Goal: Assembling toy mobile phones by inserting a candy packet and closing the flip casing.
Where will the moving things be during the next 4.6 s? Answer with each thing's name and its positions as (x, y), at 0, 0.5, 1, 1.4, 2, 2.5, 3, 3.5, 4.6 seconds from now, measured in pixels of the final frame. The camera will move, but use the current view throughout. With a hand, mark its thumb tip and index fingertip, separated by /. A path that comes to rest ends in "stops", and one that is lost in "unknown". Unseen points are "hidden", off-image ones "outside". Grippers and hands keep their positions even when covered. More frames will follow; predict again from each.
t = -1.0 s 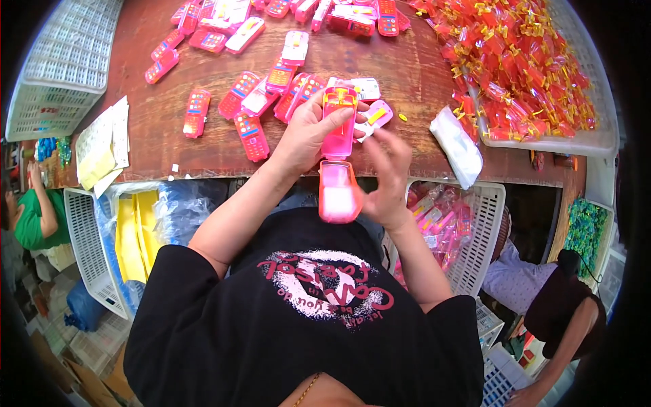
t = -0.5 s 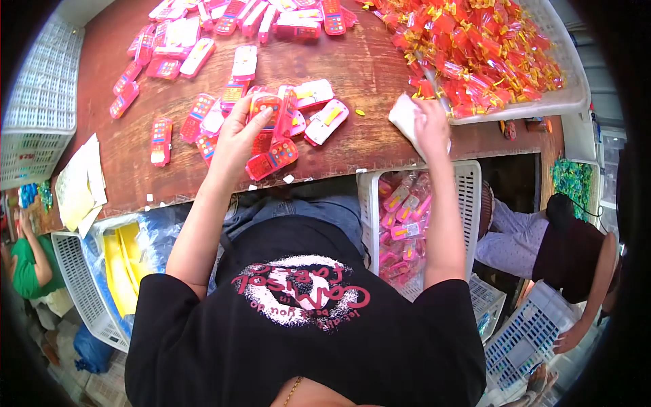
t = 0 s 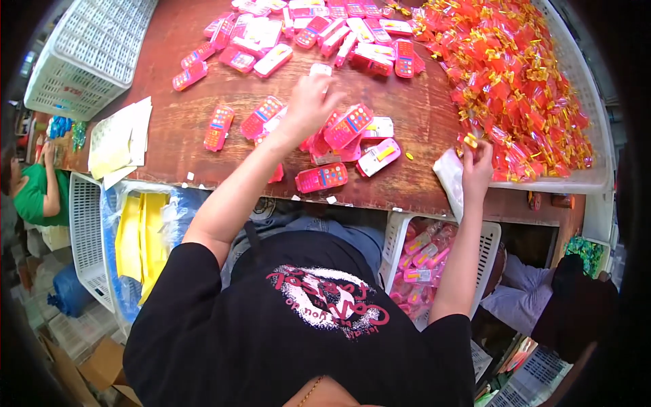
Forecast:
pink toy flip phone: (273, 60) (284, 52) (321, 132) (344, 168) (344, 163) (352, 175) (347, 163) (324, 142) (302, 126)
red and yellow candy packet: (470, 142) (418, 164) (396, 149) (380, 144) (359, 133) (372, 153) (354, 142) hidden hidden
left hand: (335, 93)/(330, 77) (293, 55)/(280, 44) (327, 116)/(338, 105) (343, 133)/(366, 150) (348, 138)/(361, 133) (361, 164)/(374, 145) (356, 147)/(368, 137) (332, 135)/(340, 127) (231, 58)/(218, 53)
right hand: (467, 148)/(474, 144) (416, 168)/(421, 154) (392, 155)/(396, 134) (391, 158)/(392, 140) (365, 172)/(367, 143) (370, 169)/(369, 155) (341, 220)/(342, 199) (405, 169)/(415, 146) (431, 170)/(428, 172)

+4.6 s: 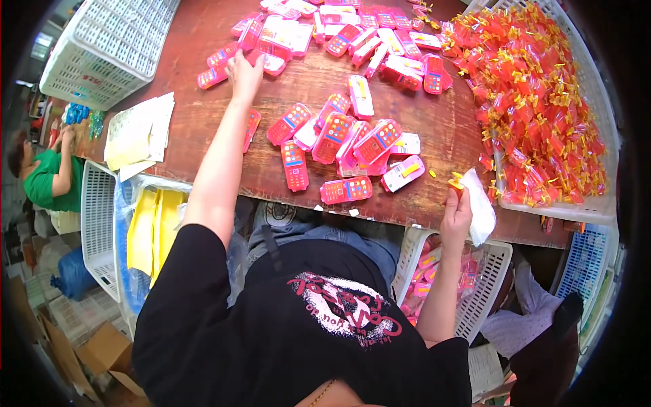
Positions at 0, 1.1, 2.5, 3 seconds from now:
pink toy flip phone: (267, 64) (400, 203) (378, 213) (377, 192)
red and yellow candy packet: (457, 186) (427, 176) (408, 181) (379, 165)
left hand: (263, 59)/(249, 53) (389, 170)/(401, 174) (389, 177)/(393, 171) (380, 158)/(393, 154)
right hand: (453, 191)/(450, 192) (417, 176)/(415, 167) (413, 189)/(417, 176) (388, 218)/(385, 182)

